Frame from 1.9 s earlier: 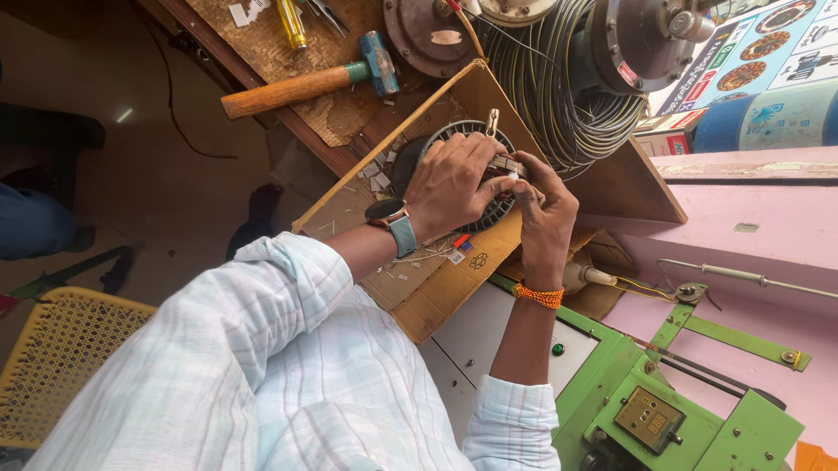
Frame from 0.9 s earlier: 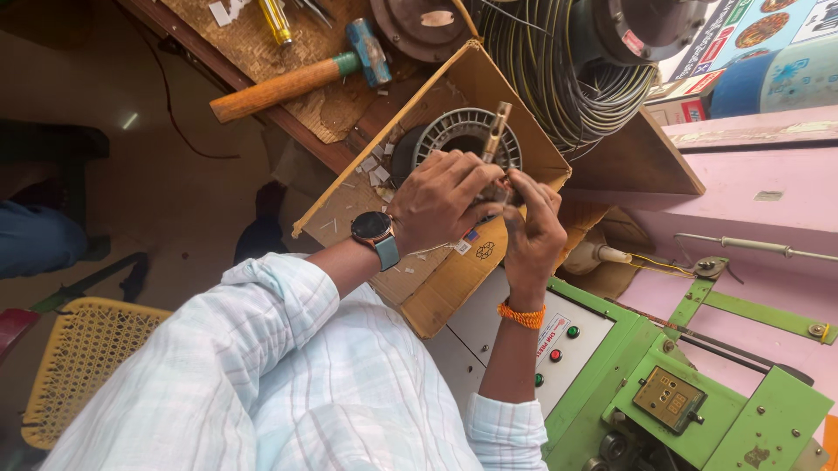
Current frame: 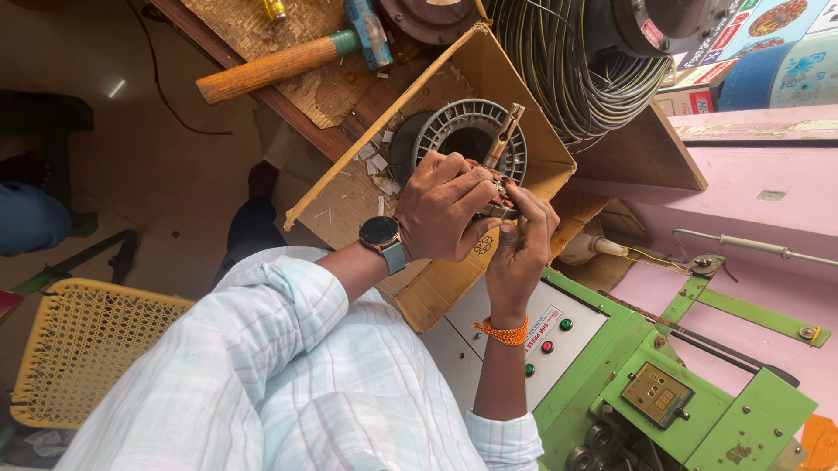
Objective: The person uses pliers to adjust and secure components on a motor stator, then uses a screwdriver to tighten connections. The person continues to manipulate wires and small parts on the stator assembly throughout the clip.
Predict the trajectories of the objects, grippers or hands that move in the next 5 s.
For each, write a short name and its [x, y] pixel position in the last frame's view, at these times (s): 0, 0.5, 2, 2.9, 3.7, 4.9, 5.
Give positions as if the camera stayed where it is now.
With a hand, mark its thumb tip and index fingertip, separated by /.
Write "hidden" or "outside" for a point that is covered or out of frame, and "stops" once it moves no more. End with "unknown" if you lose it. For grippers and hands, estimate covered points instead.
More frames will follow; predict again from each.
copper-wound motor stator with shaft: [490, 191] [501, 164] [487, 183] [483, 172] [487, 166] stops
green-handled screwdriver: hidden hidden [576, 186] [586, 202] [557, 187] [554, 177] [560, 173]
left hand: [492, 219]/[490, 196] [492, 184]/[515, 129] [416, 258]/[425, 248] [478, 188]/[494, 146] [501, 175]/[500, 147] [493, 172]/[498, 145] [492, 173]/[497, 146]
right hand: [504, 214]/[511, 188] [496, 236]/[493, 218] [558, 204]/[576, 181] [583, 203]/[603, 176] [549, 183]/[561, 168] [546, 172]/[557, 158] [556, 171]/[561, 156]

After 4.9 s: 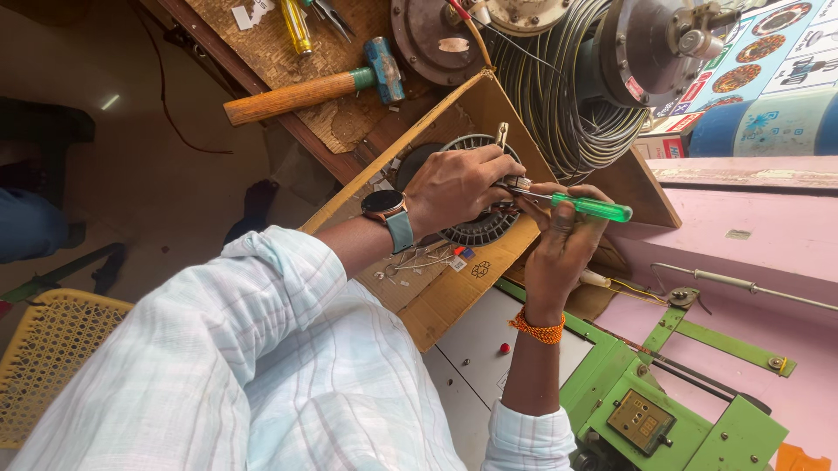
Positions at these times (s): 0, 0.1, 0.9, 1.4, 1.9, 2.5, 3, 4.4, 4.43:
copper-wound motor stator with shaft: [503, 187] [503, 186] [496, 216] [499, 226] [494, 224] [495, 218] [492, 211] [485, 190] [486, 189]
green-handled screwdriver: [572, 203] [577, 199] [588, 245] [573, 269] [547, 270] [560, 253] [565, 215] [561, 208] [560, 206]
left hand: [511, 195]/[517, 170] [510, 196]/[516, 171] [495, 243]/[518, 212] [494, 256]/[514, 231] [499, 253]/[517, 227] [500, 243]/[517, 215] [501, 237]/[516, 203] [503, 205]/[500, 177] [503, 205]/[500, 177]
right hand: [566, 198]/[574, 185] [574, 197]/[577, 184] [589, 249]/[600, 224] [577, 277]/[582, 255] [525, 260]/[546, 255] [535, 245]/[553, 236] [538, 213]/[551, 200] [534, 200]/[532, 193] [533, 199]/[532, 193]

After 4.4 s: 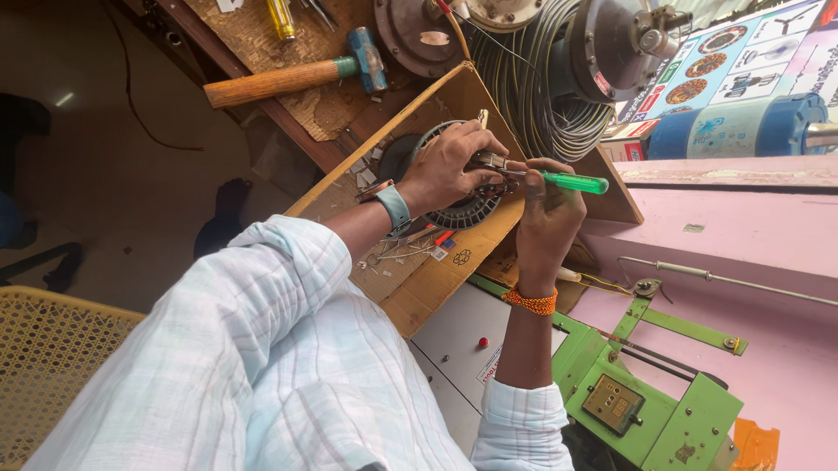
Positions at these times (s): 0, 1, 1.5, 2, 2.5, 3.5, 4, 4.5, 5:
copper-wound motor stator with shaft: [484, 166] [479, 184] [483, 195] [484, 193] [482, 195] [483, 199] [485, 198] [482, 191] [487, 205]
green-handled screwdriver: [558, 179] [573, 227] [569, 226] [568, 229] [558, 213] [554, 227] [559, 215] [548, 249] [545, 267]
left hand: [501, 181]/[499, 154] [490, 204]/[499, 170] [489, 219]/[510, 190] [491, 219]/[510, 191] [490, 220]/[508, 197] [497, 222]/[503, 202] [495, 220]/[505, 201] [473, 229]/[513, 211] [475, 263]/[506, 229]
right hand: [532, 172]/[530, 168] [556, 224]/[547, 204] [552, 217]/[545, 203] [548, 224]/[544, 206] [530, 205]/[532, 192] [526, 219]/[533, 203] [539, 207]/[542, 194] [551, 249]/[545, 234] [548, 265]/[539, 254]

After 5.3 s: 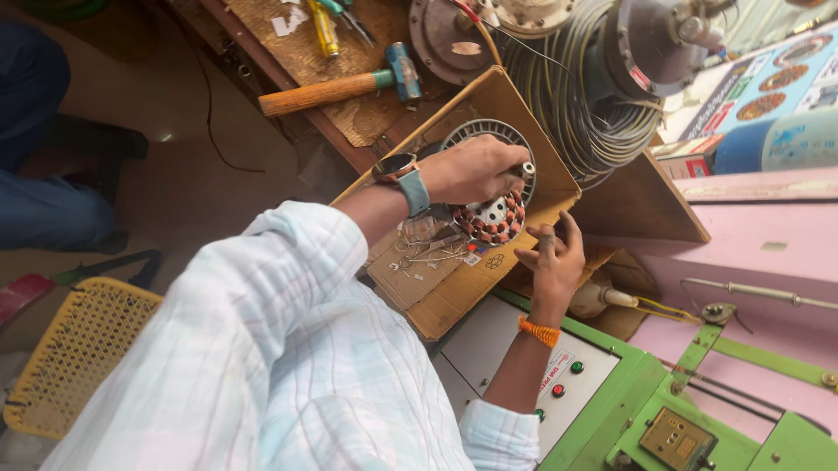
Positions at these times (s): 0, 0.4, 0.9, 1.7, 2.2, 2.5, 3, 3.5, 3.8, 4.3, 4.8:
copper-wound motor stator with shaft: [490, 209] [490, 175] [508, 150] [499, 158] [503, 162] [501, 158] [497, 164] [499, 169] [491, 175] [498, 163] [500, 160]
left hand: [523, 191]/[523, 168] [531, 158]/[536, 151] [545, 155]/[550, 148] [482, 168]/[490, 147] [524, 138]/[522, 135] [539, 193]/[539, 191] [527, 142]/[525, 140] [541, 185]/[527, 172] [537, 179]/[521, 162] [483, 215]/[496, 207] [498, 177]/[500, 170]
right hand: [546, 228]/[554, 217] [538, 284]/[534, 273] [510, 282]/[505, 273] [497, 239]/[495, 232] [507, 245]/[504, 237] [505, 232]/[518, 214] [531, 249]/[532, 246] [542, 216]/[538, 217] [547, 209]/[540, 218] [567, 281]/[561, 282] [544, 282]/[539, 282]

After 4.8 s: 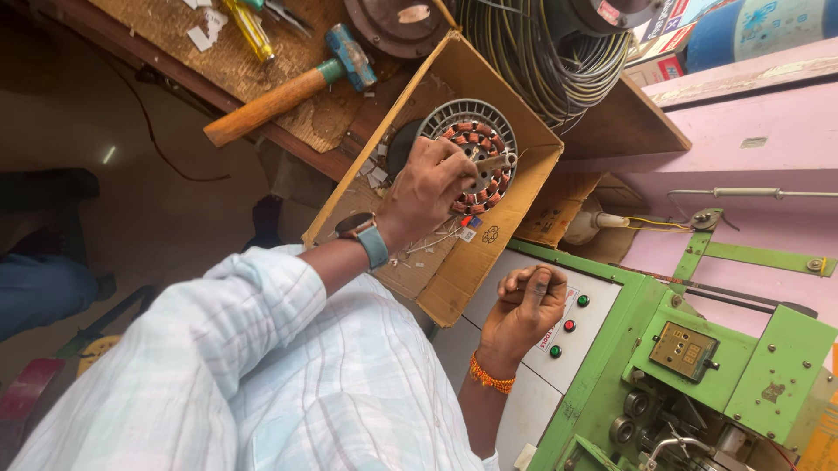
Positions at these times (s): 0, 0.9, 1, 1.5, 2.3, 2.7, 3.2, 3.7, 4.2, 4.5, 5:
left hand: [473, 182]/[474, 174] [482, 233]/[485, 225] [481, 222]/[484, 217] [463, 209]/[474, 204] [464, 221]/[479, 199] [463, 220]/[475, 204] [466, 223]/[473, 211] [463, 220]/[468, 211] [466, 216]/[474, 208] [465, 218]/[470, 209] [457, 220]/[470, 211]
right hand: [543, 273]/[537, 273] [497, 254]/[493, 250] [501, 252]/[501, 249] [511, 262]/[509, 259] [489, 227]/[491, 233] [485, 227]/[491, 232] [482, 225]/[485, 224] [481, 224]/[482, 223] [482, 225]/[482, 219] [484, 224]/[482, 218] [463, 275]/[462, 249]

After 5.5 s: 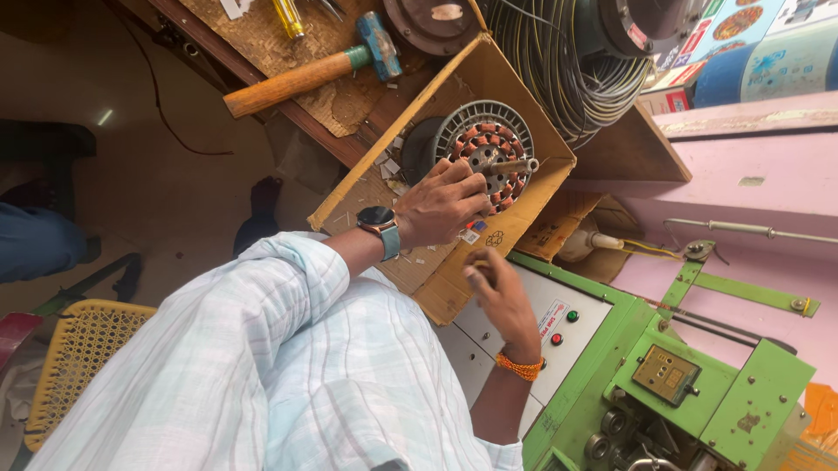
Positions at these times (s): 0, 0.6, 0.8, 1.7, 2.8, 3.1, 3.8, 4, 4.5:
right hand: [464, 270]/[468, 262] [469, 261]/[468, 241] [488, 264]/[475, 244] [480, 256]/[473, 233] [488, 240]/[529, 201] [476, 248]/[516, 205] [492, 249]/[515, 221] [480, 255]/[472, 246] [476, 264]/[476, 235]

